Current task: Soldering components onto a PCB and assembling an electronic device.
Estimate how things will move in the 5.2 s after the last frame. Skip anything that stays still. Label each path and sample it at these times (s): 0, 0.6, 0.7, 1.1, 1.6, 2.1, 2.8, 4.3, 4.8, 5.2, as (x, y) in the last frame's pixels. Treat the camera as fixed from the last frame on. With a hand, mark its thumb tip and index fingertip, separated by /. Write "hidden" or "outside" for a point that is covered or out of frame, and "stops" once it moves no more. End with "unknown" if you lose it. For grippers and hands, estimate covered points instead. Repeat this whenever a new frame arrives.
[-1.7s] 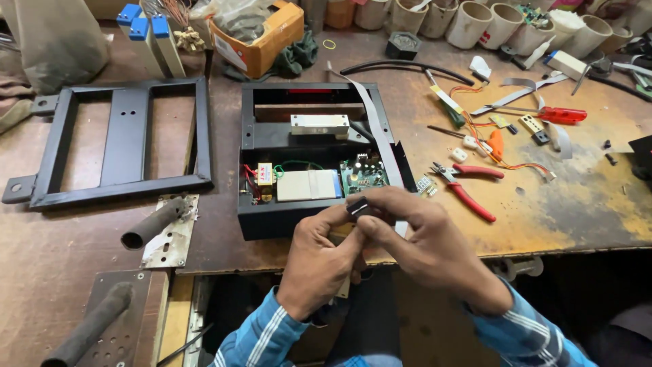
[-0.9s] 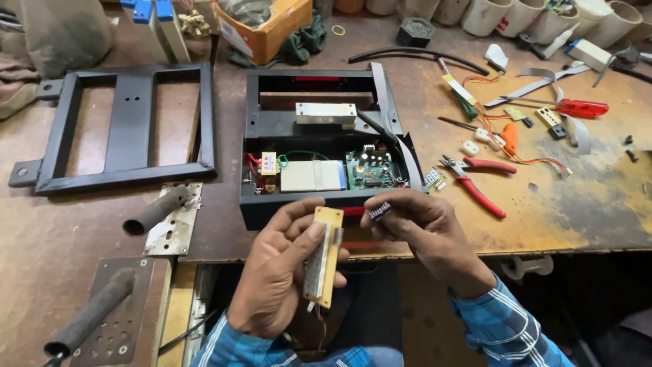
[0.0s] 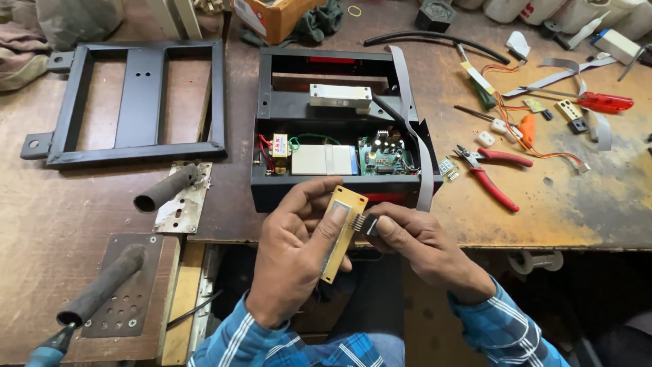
yellow and green display circuit board: (339, 234) (344, 232) (345, 237) (350, 239) (342, 230) (348, 225) (337, 234) (330, 243) (333, 243) (326, 232)
long gray ribbon cable with black connector: (426, 168) (421, 166) (421, 166) (423, 167) (422, 168) (418, 171) (418, 174) stops
left hand: (340, 209)/(341, 182) (353, 212)/(350, 184) (355, 213)/(353, 187) (361, 216)/(356, 192) (362, 218)/(352, 187) (359, 226)/(352, 191) (354, 223)/(344, 196) (337, 211)/(331, 201) (342, 217)/(334, 203) (331, 205)/(320, 191)
right hand: (384, 224)/(361, 223) (383, 227)/(365, 234) (385, 227)/(365, 238) (385, 228)/(366, 242) (379, 230)/(369, 222) (376, 231)/(366, 218) (371, 238)/(362, 226) (370, 224)/(355, 210) (366, 233)/(359, 222) (371, 222)/(361, 212)

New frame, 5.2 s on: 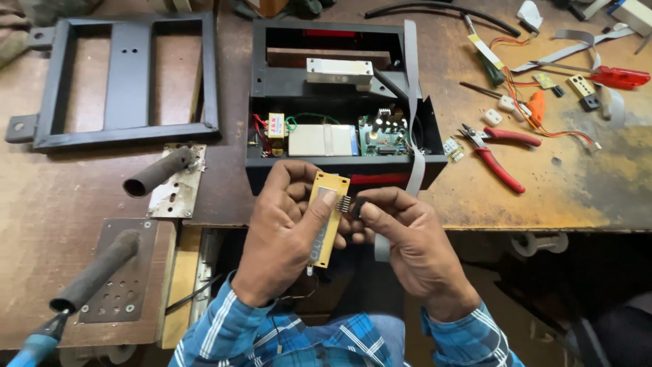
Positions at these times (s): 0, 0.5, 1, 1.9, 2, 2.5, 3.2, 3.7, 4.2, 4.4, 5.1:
yellow and green display circuit board: (325, 220) (325, 224) (325, 224) (323, 217) (323, 213) (324, 210) (321, 210) (323, 209) (312, 219) stops
left hand: (329, 191)/(319, 176) (335, 196)/(322, 179) (335, 196)/(322, 181) (341, 195)/(327, 179) (341, 196)/(328, 179) (345, 200)/(333, 180) (341, 197)/(331, 178) (342, 199)/(332, 179) (329, 194)/(318, 182) (331, 194)/(318, 181) (331, 205)/(322, 188)
right hand: (372, 208)/(362, 198) (370, 208)/(356, 200) (368, 206)/(355, 199) (369, 206)/(356, 198) (368, 207)/(356, 197) (368, 208)/(355, 197) (367, 210)/(353, 199) (367, 211)/(354, 200) (356, 209)/(345, 199) (354, 214)/(344, 199) (353, 225)/(346, 209)

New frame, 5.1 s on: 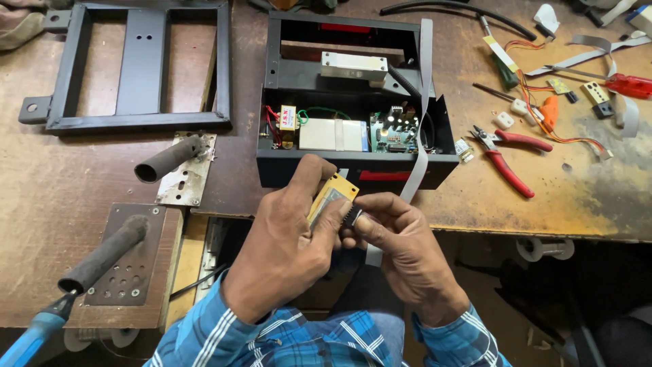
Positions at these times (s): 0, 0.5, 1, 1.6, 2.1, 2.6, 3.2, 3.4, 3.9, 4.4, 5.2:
yellow and green display circuit board: (327, 207) (343, 205) (342, 218) (356, 230) (306, 182) (305, 136) (386, 70) (411, 74) (422, 74) (398, 131) (405, 119)
long gray ribbon cable with black connector: (423, 155) (428, 155) (425, 158) (424, 156) (422, 163) (459, 32) (428, 92) (410, 114) (399, 105) (428, 95) (449, 68)
black metal enclosure with electronics: (352, 101) (352, 101) (352, 101) (352, 101) (352, 101) (352, 107) (369, 99) stops
left hand: (346, 198)/(337, 182) (332, 207)/(340, 183) (364, 257)/(345, 171) (362, 267)/(355, 184) (335, 213)/(324, 138) (307, 158)/(309, 102) (370, 87)/(402, 49) (401, 87)/(419, 51) (373, 85)/(374, 78) (359, 137)/(368, 127) (367, 122)/(371, 119)
right hand: (364, 220)/(356, 204) (358, 228)/(356, 217) (371, 244)/(390, 155) (374, 252)/(367, 192) (374, 249)/(356, 178) (410, 116)/(386, 85) (440, 95)/(443, 19) (433, 94)/(433, 50) (440, 90)/(441, 69) (423, 135)/(410, 116) (424, 125)/(415, 107)

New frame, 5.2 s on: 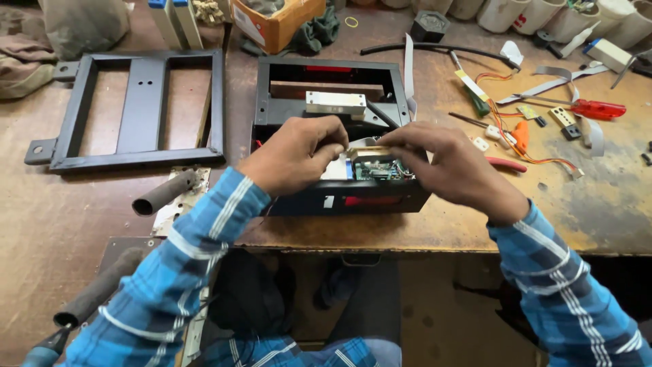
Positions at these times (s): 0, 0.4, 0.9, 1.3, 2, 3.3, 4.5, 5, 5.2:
yellow and green display circuit board: (375, 152) (367, 187) (376, 200) (378, 198) (384, 203) (381, 204) (385, 208) stops
long gray ribbon cable with black connector: (410, 107) (374, 126) (375, 132) (374, 133) (375, 135) (378, 136) stops
left hand: (342, 156)/(346, 153) (347, 193)/(355, 177) (351, 235)/(354, 235) (360, 234)/(366, 237) (366, 245)/(370, 241) (361, 228)/(371, 217) (376, 226)/(369, 231) stops
right hand: (393, 157)/(383, 141) (385, 197)/(371, 174) (380, 215)/(377, 200) (389, 217)/(386, 202) (378, 249)/(377, 240) (381, 249)/(388, 241) (383, 253)/(392, 245) (387, 262)/(392, 247) (391, 263)/(394, 249)

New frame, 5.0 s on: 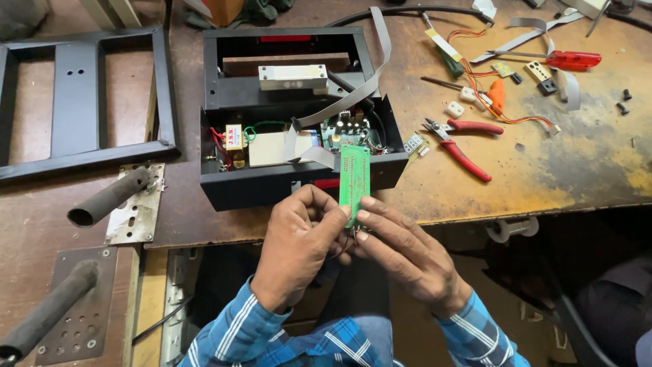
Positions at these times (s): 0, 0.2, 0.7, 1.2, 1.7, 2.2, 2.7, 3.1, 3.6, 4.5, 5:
yellow and green display circuit board: (354, 187) (355, 186) (360, 186) (361, 186) (362, 186) (358, 176) (362, 180) (364, 178) (370, 176) (378, 178) (378, 175)
long gray ribbon cable with black connector: (342, 105) (344, 104) (345, 104) (346, 104) (346, 104) (339, 102) (345, 106) (345, 105) (347, 105) (351, 112) (354, 111)
red-handled wire cutters: (457, 141) (457, 141) (457, 141) (457, 141) (457, 141) (457, 141) (469, 140) (591, 222) (432, 261) (424, 233) (425, 235)
left hand: (347, 206)/(341, 215) (347, 207)/(340, 214) (352, 209)/(344, 217) (353, 207)/(345, 217) (356, 206)/(349, 216) (352, 198)/(344, 209) (352, 195)/(347, 204) (356, 190)/(352, 203) (364, 187)/(359, 199) (378, 193)/(368, 208) (378, 194)/(368, 208)
right hand: (361, 244)/(362, 230) (365, 245)/(365, 231) (368, 247)/(367, 236) (365, 249)/(365, 238) (375, 241)/(381, 228) (459, 168)/(481, 145) (477, 147)/(485, 149) (628, 230)/(580, 255) (421, 263)/(424, 242) (412, 240)/(421, 223) (418, 241)/(425, 227)

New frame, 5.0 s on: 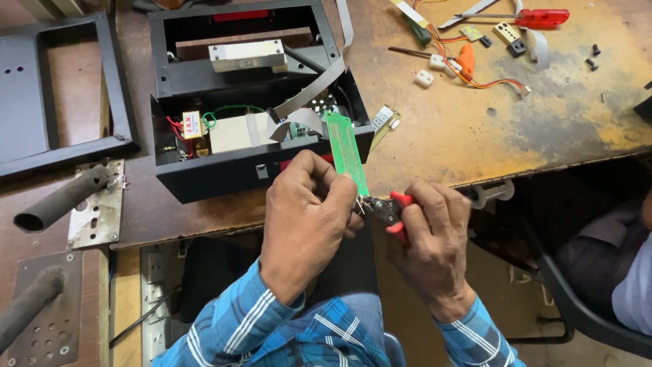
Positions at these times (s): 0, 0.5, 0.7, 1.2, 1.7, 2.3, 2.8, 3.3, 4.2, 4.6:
yellow and green display circuit board: (346, 155) (345, 157) (352, 158) (349, 155) (346, 152) (348, 152) (346, 151) (351, 153) (338, 146) (336, 145)
red-handled wire cutters: (395, 213) (395, 214) (398, 216) (404, 222) (393, 212) (392, 209) (390, 210) (388, 209) (383, 204) (381, 202)
right hand: (395, 219)/(401, 205) (398, 221)/(400, 204) (400, 219)/(405, 205) (400, 224)/(409, 216) (392, 217)/(401, 212) (392, 214)/(401, 205) stops

